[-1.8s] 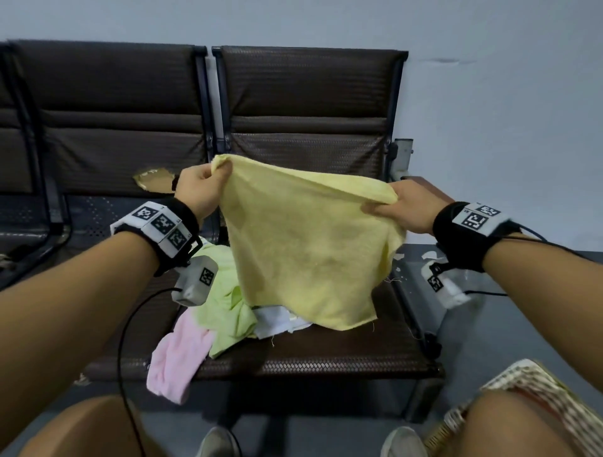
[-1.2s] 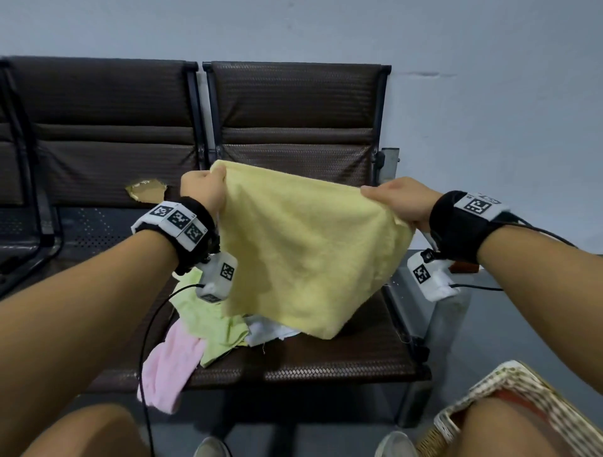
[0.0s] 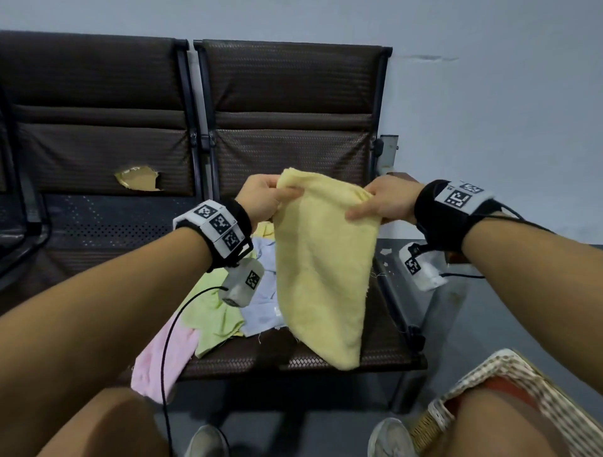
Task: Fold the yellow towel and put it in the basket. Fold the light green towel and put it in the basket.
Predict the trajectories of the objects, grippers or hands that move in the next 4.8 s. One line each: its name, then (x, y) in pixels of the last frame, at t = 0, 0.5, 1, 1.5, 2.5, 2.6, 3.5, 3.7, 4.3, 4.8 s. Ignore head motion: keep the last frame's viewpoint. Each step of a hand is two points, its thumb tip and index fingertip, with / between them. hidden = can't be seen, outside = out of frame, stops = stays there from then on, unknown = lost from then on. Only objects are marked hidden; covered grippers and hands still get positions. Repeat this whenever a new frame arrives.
yellow towel: (325, 264) (319, 220) (316, 326) (312, 304) (310, 315) (311, 314) (319, 294) (387, 318) outside outside
left hand: (301, 192)/(301, 194) (293, 202)/(288, 196) (290, 324)/(292, 325) (282, 277)/(276, 272) (280, 283)/(269, 304) (282, 287)/(268, 317) (335, 297)/(332, 281) (391, 336)/(392, 319) outside outside
right hand: (343, 217)/(350, 217) (354, 197)/(349, 208) (345, 318)/(357, 326) (335, 274)/(336, 264) (336, 298)/(345, 306) (337, 298)/(348, 308) (342, 266)/(337, 265) (410, 287)/(403, 286) outside outside

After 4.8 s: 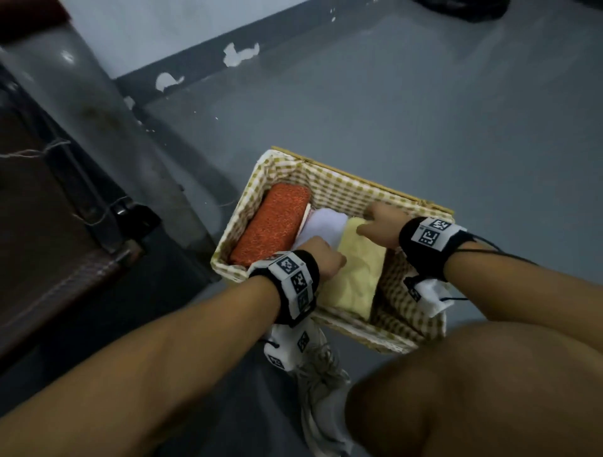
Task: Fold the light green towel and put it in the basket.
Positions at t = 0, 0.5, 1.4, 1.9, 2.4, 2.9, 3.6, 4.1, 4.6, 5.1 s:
yellow towel: (356, 271) (311, 290) hidden hidden hidden hidden hidden hidden hidden hidden
left hand: (341, 254)/(327, 257) (45, 186)/(52, 189) outside outside outside outside outside outside outside outside
right hand: (356, 228)/(365, 229) (72, 168)/(74, 172) outside outside outside outside outside outside outside outside

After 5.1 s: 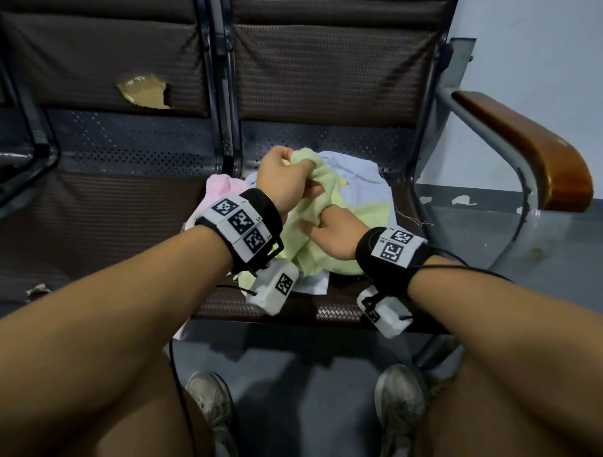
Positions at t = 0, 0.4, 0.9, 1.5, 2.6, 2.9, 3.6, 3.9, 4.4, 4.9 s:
light green striped towel: (306, 219) (307, 214) (313, 222) (313, 231) (330, 210) (325, 197) (333, 166) (340, 189) (348, 190) (353, 143)
left hand: (308, 165)/(300, 160) (257, 167)/(257, 157) (250, 166)/(263, 153) (245, 185)/(255, 185) (278, 189)/(273, 174) (255, 128)/(255, 136) (228, 54)/(230, 83) (332, 75)/(341, 86) (315, 131)/(335, 116) (335, 35)/(336, 51)
right hand: (295, 221)/(314, 237) (345, 184)/(347, 207) (353, 229)/(367, 240) (365, 255)/(373, 252) (406, 168)/(409, 193) (411, 163)/(404, 172) (428, 62)/(418, 97) (372, 70)/(367, 98) (381, 115)/(367, 101) (402, 41)/(399, 52)

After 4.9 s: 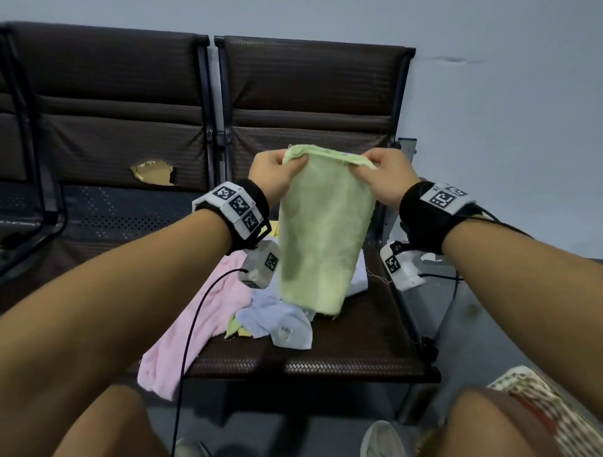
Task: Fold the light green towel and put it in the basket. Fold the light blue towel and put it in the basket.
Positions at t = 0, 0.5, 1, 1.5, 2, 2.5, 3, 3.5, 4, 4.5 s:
light green striped towel: (322, 226) (312, 295) (314, 308) (308, 303) (310, 303) (311, 313) (325, 302) (351, 307) (523, 399) (522, 428)
left hand: (306, 158)/(307, 166) (285, 294)/(283, 301) (283, 283)/(286, 286) (299, 305)/(300, 296) (285, 302)/(282, 303) (288, 288)/(273, 309) (318, 278)/(311, 271) (339, 328)/(341, 315) (496, 400)/(483, 387) (490, 431)/(481, 418)
right hand: (351, 163)/(350, 168) (342, 293)/(336, 298) (339, 287)/(334, 288) (315, 308)/(317, 303) (334, 300)/(344, 308) (327, 305)/(332, 307) (316, 284)/(313, 260) (367, 276)/(363, 274) (550, 390)/(555, 395) (528, 411)/(536, 419)

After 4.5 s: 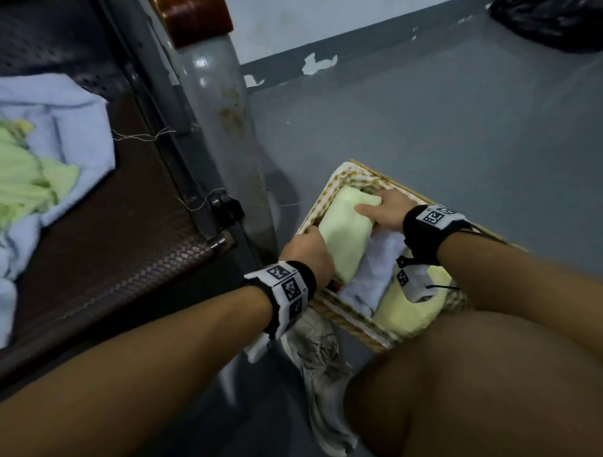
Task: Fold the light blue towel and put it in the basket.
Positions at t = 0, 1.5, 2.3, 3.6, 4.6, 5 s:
light green striped towel: (347, 231) hidden hidden (134, 344) stops
light blue towel: (11, 269) (11, 269) (30, 227) (68, 257) (58, 227) (61, 260)
left hand: (323, 250)/(316, 240) outside outside outside outside outside
right hand: (355, 206)/(363, 210) outside outside outside outside outside

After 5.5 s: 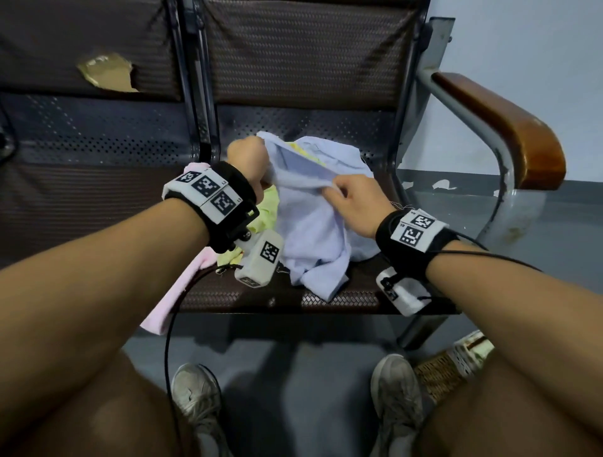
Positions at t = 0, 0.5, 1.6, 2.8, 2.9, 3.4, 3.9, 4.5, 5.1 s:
light blue towel: (311, 221) (316, 214) (310, 207) (315, 164) (313, 158) (332, 152) (337, 172) (338, 107) (319, 255)
left hand: (264, 144)/(269, 145) (239, 171)/(261, 158) (215, 177)/(235, 163) (202, 70)/(213, 102) (209, 44)/(212, 91) (288, 20)/(300, 48) (305, 110)/(293, 60) outside (280, 264)/(286, 257)
right hand: (324, 189)/(337, 206) (370, 182)/(363, 183) (383, 166)/(391, 191) (403, 105)/(430, 140) (423, 73)/(447, 117) (383, 63)/(370, 81) (367, 111)/(345, 113) (392, 16)/(396, 27) (345, 272)/(357, 276)

